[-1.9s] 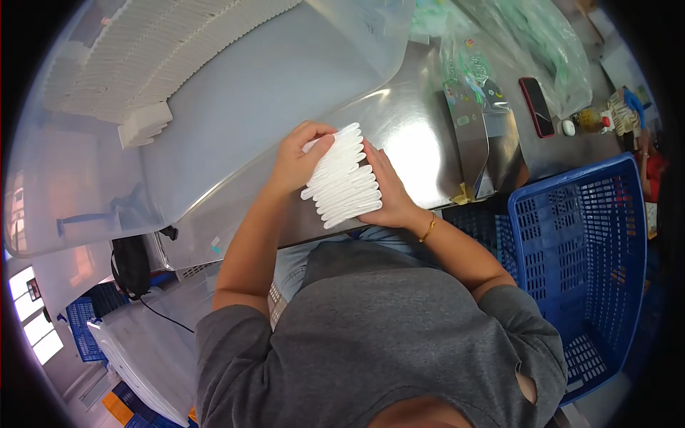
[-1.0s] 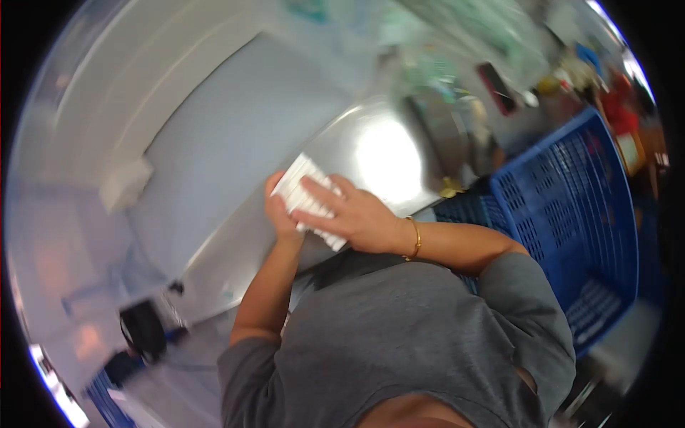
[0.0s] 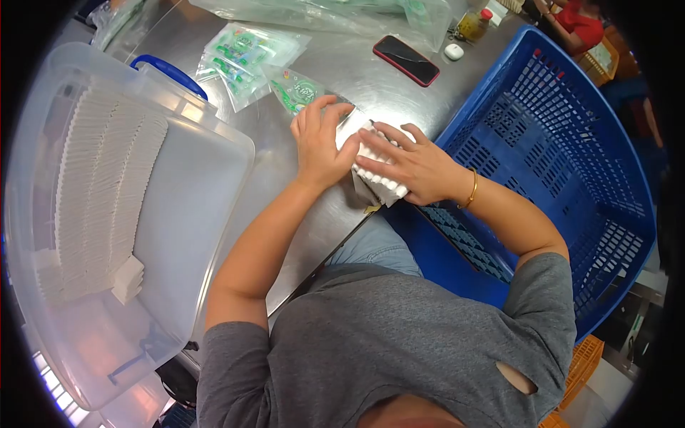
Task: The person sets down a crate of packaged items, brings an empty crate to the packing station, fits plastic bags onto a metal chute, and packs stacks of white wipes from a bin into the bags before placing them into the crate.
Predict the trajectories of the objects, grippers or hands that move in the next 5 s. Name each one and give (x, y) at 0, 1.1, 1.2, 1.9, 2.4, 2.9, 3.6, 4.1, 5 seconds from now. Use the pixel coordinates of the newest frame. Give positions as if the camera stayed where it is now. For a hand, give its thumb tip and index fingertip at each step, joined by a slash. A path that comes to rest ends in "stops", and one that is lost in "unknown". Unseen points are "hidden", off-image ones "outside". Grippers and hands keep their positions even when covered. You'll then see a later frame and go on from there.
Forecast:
stack of white wipes: (370, 156) (289, 77) (275, 56) (244, 280) (266, 254) (340, 208) (517, 194) (472, 178) hidden
green-printed plastic bag: (301, 93) (289, 80) (277, 61) (244, 282) (259, 255) (325, 200) (512, 188) (470, 176) hidden
left hand: (358, 133)/(349, 111) (273, 37)/(266, 49) (266, 9)/(245, 18) (196, 269)/(190, 257) (280, 315)/(268, 276) (305, 216)/(287, 207) (326, 213)/(324, 200) (277, 244)/(274, 232) (155, 398)/(156, 399)
right hand: (406, 178)/(364, 160) (304, 107)/(306, 105) (289, 99)/(290, 89) (274, 304)/(238, 246) (294, 274)/(260, 202) (359, 248)/(338, 252) (497, 186)/(492, 177) (457, 183)/(462, 158) (175, 139)/(141, 79)

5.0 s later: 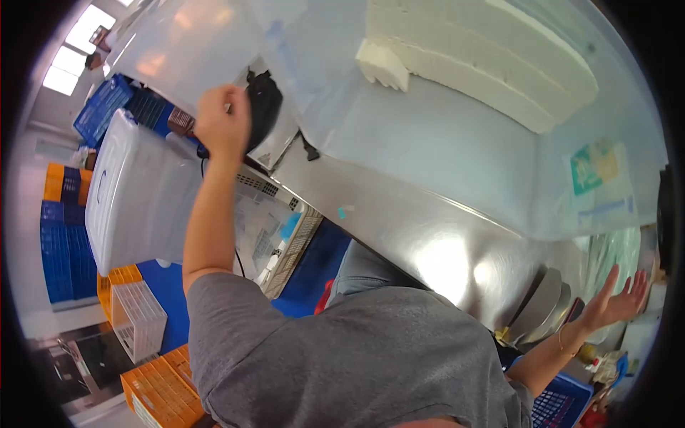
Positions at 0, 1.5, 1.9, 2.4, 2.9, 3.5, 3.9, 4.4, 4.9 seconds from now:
large clear plastic bin: (455, 118) (456, 94) (459, 93) (460, 92) (462, 97) (469, 85) stops
left hand: (244, 96)/(240, 96) (304, 133)/(289, 112) (306, 130)/(284, 111) (306, 130)/(288, 110) (292, 132)/(284, 122) (328, 60)/(259, 43) unknown
right hand: (619, 267)/(645, 276) (615, 212)/(622, 218) (615, 211)/(622, 220) (612, 209)/(621, 221) (612, 224)/(627, 242) (636, 263)/(651, 279) unknown

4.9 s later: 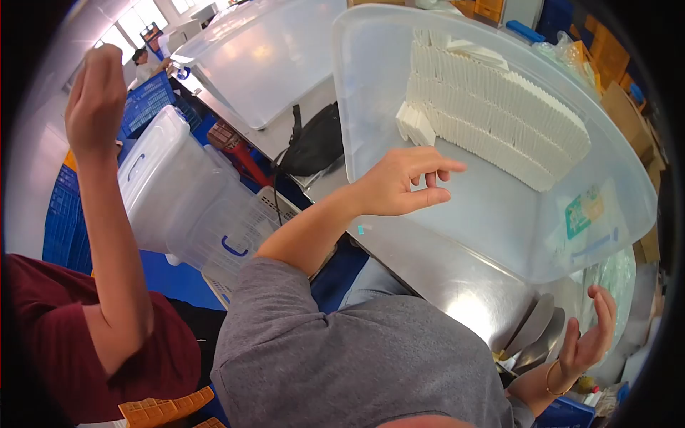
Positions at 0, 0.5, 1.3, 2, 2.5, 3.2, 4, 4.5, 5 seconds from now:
large clear plastic bin: (482, 148) (482, 148) (502, 173) (497, 211) stops
green-printed plastic bag: hidden hidden hidden (572, 300) (571, 288) (579, 326) (551, 326) (550, 329) (553, 333)
left hand: (442, 192)/(459, 177) (315, 369)/(310, 383) (502, 259)/(515, 238) (529, 335)/(537, 335) (564, 292)/(564, 286) (562, 329)/(561, 320) (528, 326)/(531, 316) (527, 325)/(528, 317) (520, 349)/(527, 334)
right hand: (573, 318)/(596, 292) outside (593, 256)/(611, 249) (564, 325)/(572, 318) (556, 342)/(556, 338) (569, 334)/(569, 330) (541, 342)/(544, 343) (543, 353)/(536, 346) (543, 353)/(532, 346)

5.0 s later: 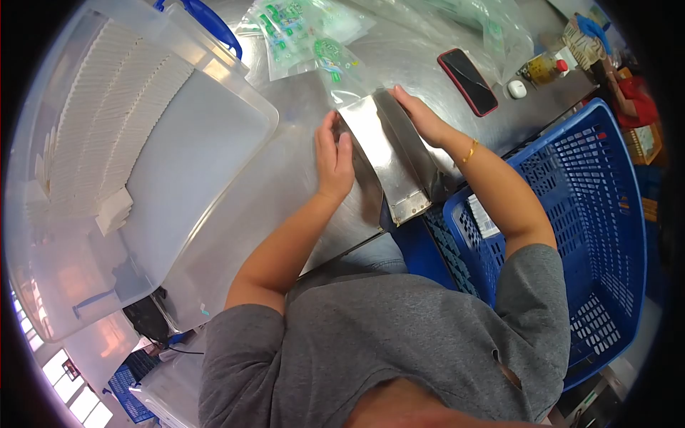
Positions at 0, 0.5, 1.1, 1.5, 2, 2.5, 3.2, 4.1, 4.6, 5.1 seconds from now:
green-printed plastic bag: (340, 68) (347, 84) (347, 74) (338, 57) (355, 38) (344, 67) (360, 89) (374, 106) stops
bunch of white wipes: hidden hidden hidden hidden hidden hidden hidden hidden (48, 222) (35, 204)
left hand: (347, 138)/(333, 114) (362, 157)/(342, 128) (350, 136)/(333, 111) (330, 93)/(310, 77) (341, 62)/(328, 59) (330, 100)/(317, 97) (371, 178)/(348, 136) (348, 238)/(336, 192) (73, 218)/(57, 236) (44, 183)/(43, 182)
right hand: (393, 89)/(374, 102) (402, 96)/(382, 107) (403, 90)/(380, 95) (385, 77)/(371, 73) (370, 61)/(375, 52) (379, 84)/(382, 75) (415, 120)/(393, 120) (441, 134)/(421, 121) (69, 183)/(61, 159) (29, 180)/(26, 170)

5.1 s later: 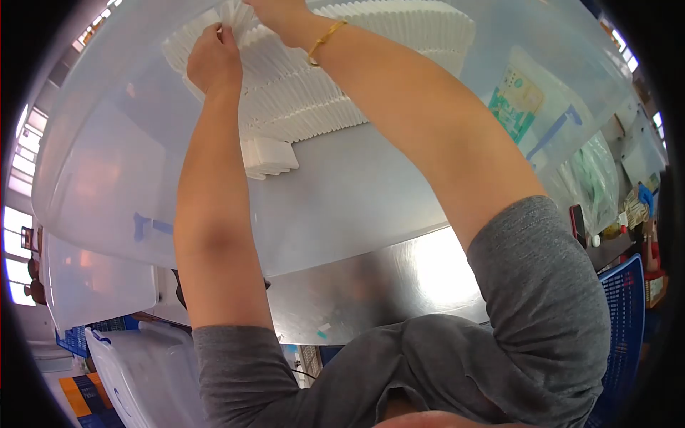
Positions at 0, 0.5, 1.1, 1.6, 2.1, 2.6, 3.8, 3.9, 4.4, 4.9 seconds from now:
stack of white wipes: (242, 15) (234, 35) (321, 73) (395, 122) (318, 126) (315, 136) (319, 135) stops
bunch of white wipes: (195, 37) (193, 39) (206, 55) (221, 75) (290, 137) (279, 146) (278, 144) (277, 144) (278, 143) (273, 145)
left hand: (236, 32)/(229, 30) (206, 38)/(167, 45) (227, 14)/(176, 34) (248, 68)/(191, 78) (312, 144)/(263, 154) (311, 157)/(259, 169) (304, 152)/(257, 156) (301, 154)/(255, 157) (306, 152)/(254, 157) (302, 145)/(245, 164)
right hand: outside (228, 4)/outside (255, 4)/outside (404, 132)/(411, 115) (315, 140)/(320, 115) (295, 140)/(334, 106) (301, 143)/(345, 109) (303, 143)/(345, 109) (305, 139)/(344, 108) (316, 138)/(348, 110)

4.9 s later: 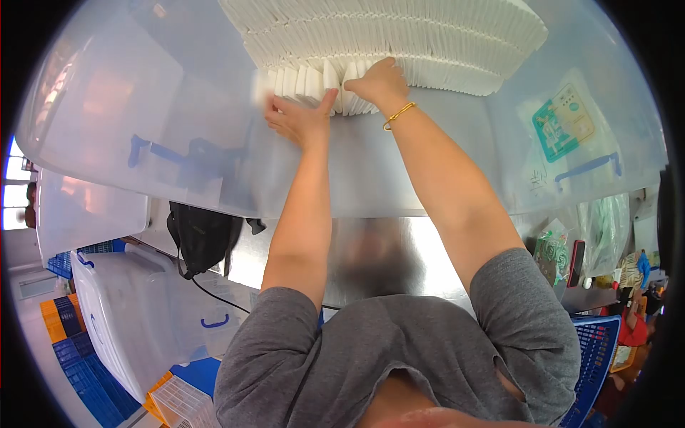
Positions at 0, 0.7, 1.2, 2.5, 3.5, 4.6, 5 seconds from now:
stack of white wipes: (361, 86) (362, 89) (417, 121) (448, 252) (455, 264) stops
bunch of white wipes: (303, 85) (319, 82) (330, 90) (425, 145) (462, 244) (458, 243) (455, 242)
folded white wipe: hidden hidden hidden (424, 105) (424, 105) (424, 105) (445, 136)
left hand: (333, 91)/(267, 98) (350, 80)/(291, 61) (344, 96)/(299, 73) (428, 152)/(407, 128) (460, 234)/(457, 227) (446, 167)/(436, 159) (439, 135)/(428, 102)
right hand: (350, 88)/(391, 68) (352, 89)/(390, 69) (414, 138)/(446, 108) (446, 266)/(463, 235) (443, 284)/(474, 241) (448, 291)/(453, 250) (446, 290)/(456, 246)

